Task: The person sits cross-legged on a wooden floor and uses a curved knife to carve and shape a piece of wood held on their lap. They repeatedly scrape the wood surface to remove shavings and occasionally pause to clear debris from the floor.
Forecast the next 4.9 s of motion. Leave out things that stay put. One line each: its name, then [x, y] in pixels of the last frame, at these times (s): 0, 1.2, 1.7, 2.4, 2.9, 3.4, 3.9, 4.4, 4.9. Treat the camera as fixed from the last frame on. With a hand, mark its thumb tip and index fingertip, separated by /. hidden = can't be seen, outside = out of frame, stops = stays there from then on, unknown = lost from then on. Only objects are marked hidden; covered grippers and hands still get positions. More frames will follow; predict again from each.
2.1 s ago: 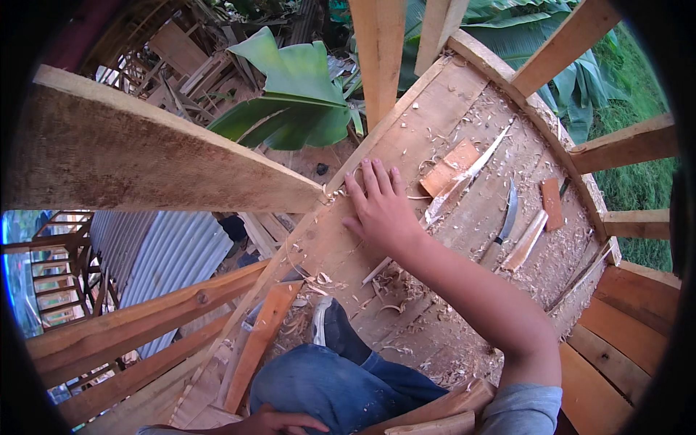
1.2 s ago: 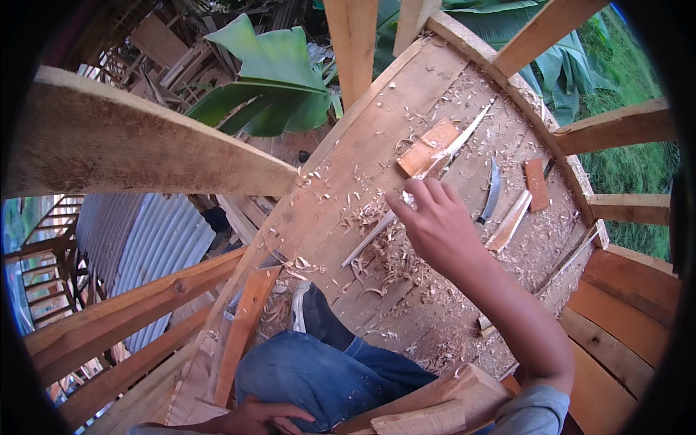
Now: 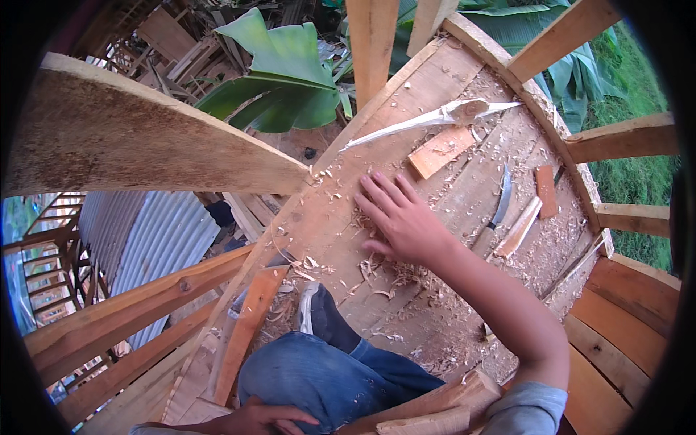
large bunch of curled wood shavings: [402, 261] [416, 243] [390, 273] [398, 252] [398, 252] [398, 252] [398, 252] [401, 251] [392, 286]
left hand: outside/[314, 420] outside/[316, 426] outside/[320, 426] [278, 317]/[287, 294] [295, 300]/[303, 290] [340, 268]/[330, 250] [364, 273]/[364, 260] [351, 249]/[352, 225] [371, 266]/[379, 251]
right hand: [367, 242]/[363, 199] [328, 279]/[301, 272] [386, 275]/[369, 265] [466, 342]/[461, 312] [482, 347]/[479, 320] [483, 351]/[482, 322] [458, 311]/[455, 285] [408, 281]/[424, 229] [418, 305]/[415, 278]

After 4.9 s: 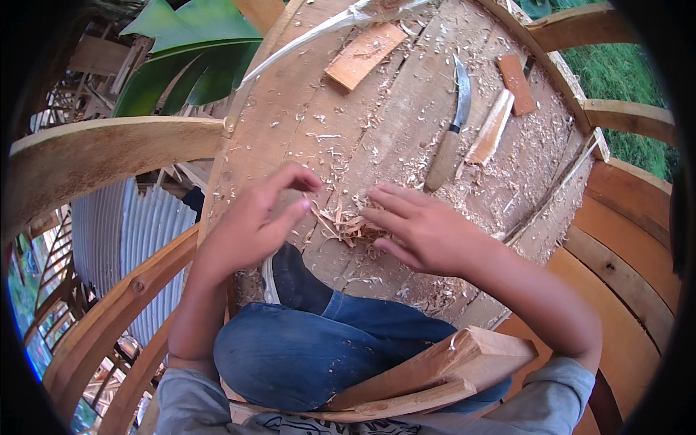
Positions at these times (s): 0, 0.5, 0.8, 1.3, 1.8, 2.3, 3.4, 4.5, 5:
large bunch of curled wood shavings: [350, 223] [383, 213] [383, 213] [361, 231] [365, 229] [428, 240] [447, 286] [476, 326] [521, 283]
left hand: [309, 207]/[317, 187] [323, 204]/[333, 175] [305, 155]/[305, 115] [315, 162]/[305, 108] [319, 164]/[306, 106] unknown
right hand: [383, 240]/[374, 208] [459, 224]/[448, 191] [442, 244]/[427, 223] [364, 264]/[340, 210] [365, 243]/[357, 230] [423, 233]/[437, 230] [432, 295]/[435, 287] [464, 335]/[471, 330] [509, 278]/[513, 277]

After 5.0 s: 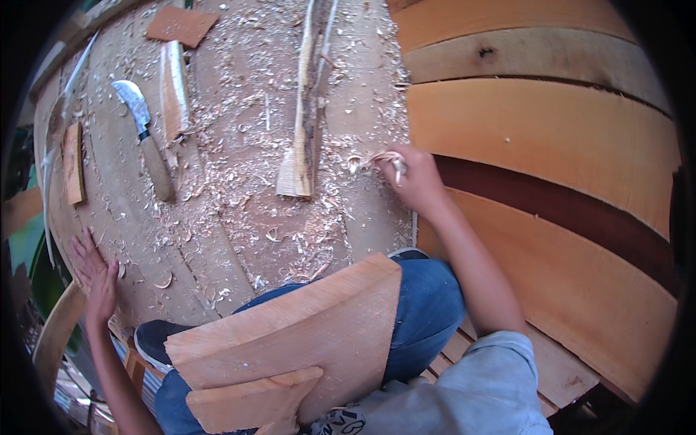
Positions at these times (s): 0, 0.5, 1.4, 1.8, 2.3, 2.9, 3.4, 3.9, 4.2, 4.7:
large bunch of curled wood shavings: [389, 164] [337, 182] [328, 188] [307, 228] [291, 182] [253, 243] [262, 243] [294, 202] [336, 141] [308, 186]
bark-edged wooden stick: [306, 92] [306, 92] [306, 92] [306, 92] [238, 110] [210, 105] stops
left hand: [111, 258]/[85, 230] [115, 262]/[85, 233] [119, 266]/[85, 234] [121, 266]/[86, 232] [126, 264]/[89, 230] [128, 262]/[89, 228] unknown
right hand: [377, 168]/[384, 162] [324, 220]/[327, 136] [340, 179]/[341, 176] [319, 223]/[315, 216] [280, 183]/[293, 174] [265, 265]/[242, 234] [270, 249]/[245, 225] [284, 192]/[300, 186] [319, 139]/[334, 140] [302, 202]/[295, 165]

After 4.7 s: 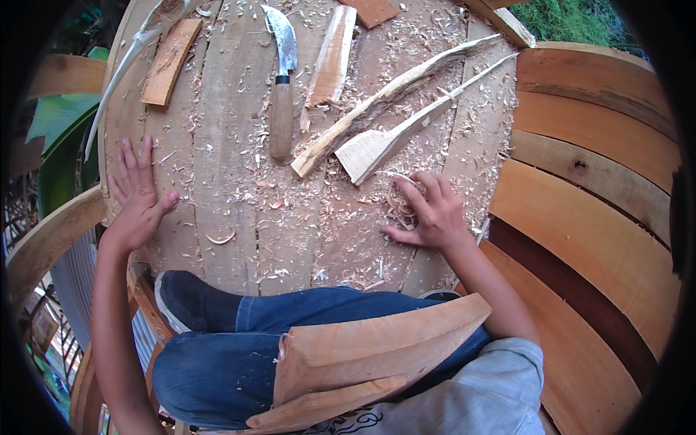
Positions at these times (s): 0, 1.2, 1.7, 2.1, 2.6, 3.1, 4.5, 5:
large bunch of curled wood shavings: [405, 207] [414, 162] [380, 175] hidden hidden hidden outside hidden
right hand: [390, 218]/[403, 184] [399, 167]/[423, 152] [378, 185]/[392, 169] [422, 156]/[425, 152] [528, 109]/[495, 100] [506, 127]/[495, 121] unknown

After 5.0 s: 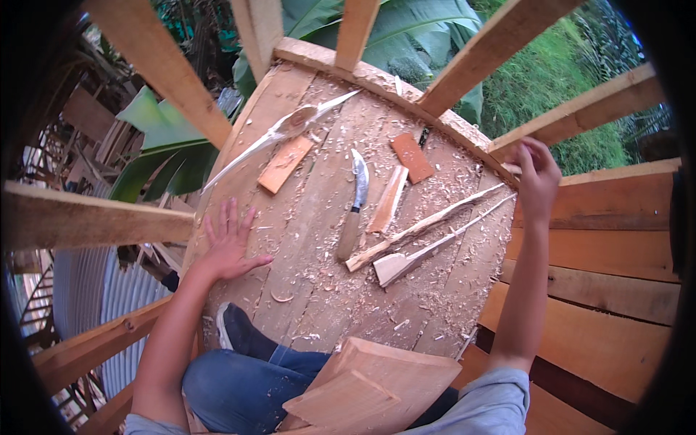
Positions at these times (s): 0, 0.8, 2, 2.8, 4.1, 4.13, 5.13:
small bunch of wood shavings: hidden hidden [324, 141] [316, 191] hidden hidden [333, 303]
right hand: [523, 143]/[519, 137] [451, 283]/[453, 274] [328, 152]/[322, 125] [318, 197]/[320, 185] [323, 294]/[297, 272] [328, 296]/[303, 275] [342, 304]/[334, 295]

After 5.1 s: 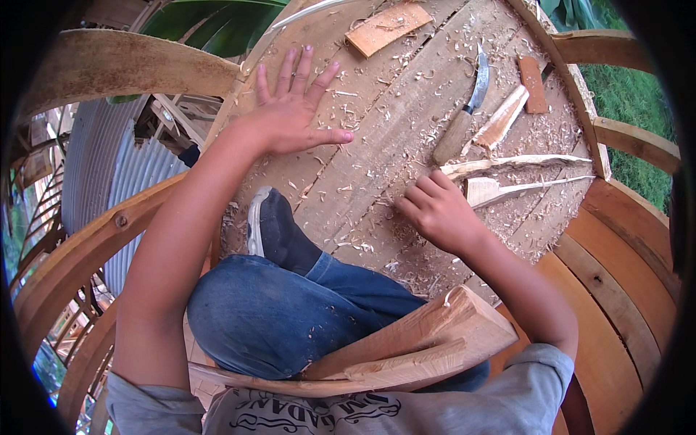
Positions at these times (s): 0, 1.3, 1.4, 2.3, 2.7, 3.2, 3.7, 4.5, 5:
small bunch of wood shavings: [400, 212] [406, 214] [408, 218] [624, 217] hidden hidden hidden hidden hidden
carved wooden piece with a narrow neck: [375, 373] [375, 373] [375, 373] [375, 373] [375, 373] [375, 373] [375, 373] [331, 396] [323, 394]
wide wooden board: [435, 330] [435, 330] [435, 330] [435, 330] [435, 330] [435, 330] [417, 355] [366, 360] [358, 352]
right hand: [412, 216]/[404, 202] [406, 226]/[400, 204] [407, 219]/[412, 209] [633, 216]/[623, 222] [636, 90]/[646, 91] [558, 217]/[567, 200] [485, 304]/[481, 286] [457, 302]/[462, 285] [458, 296]/[463, 279]

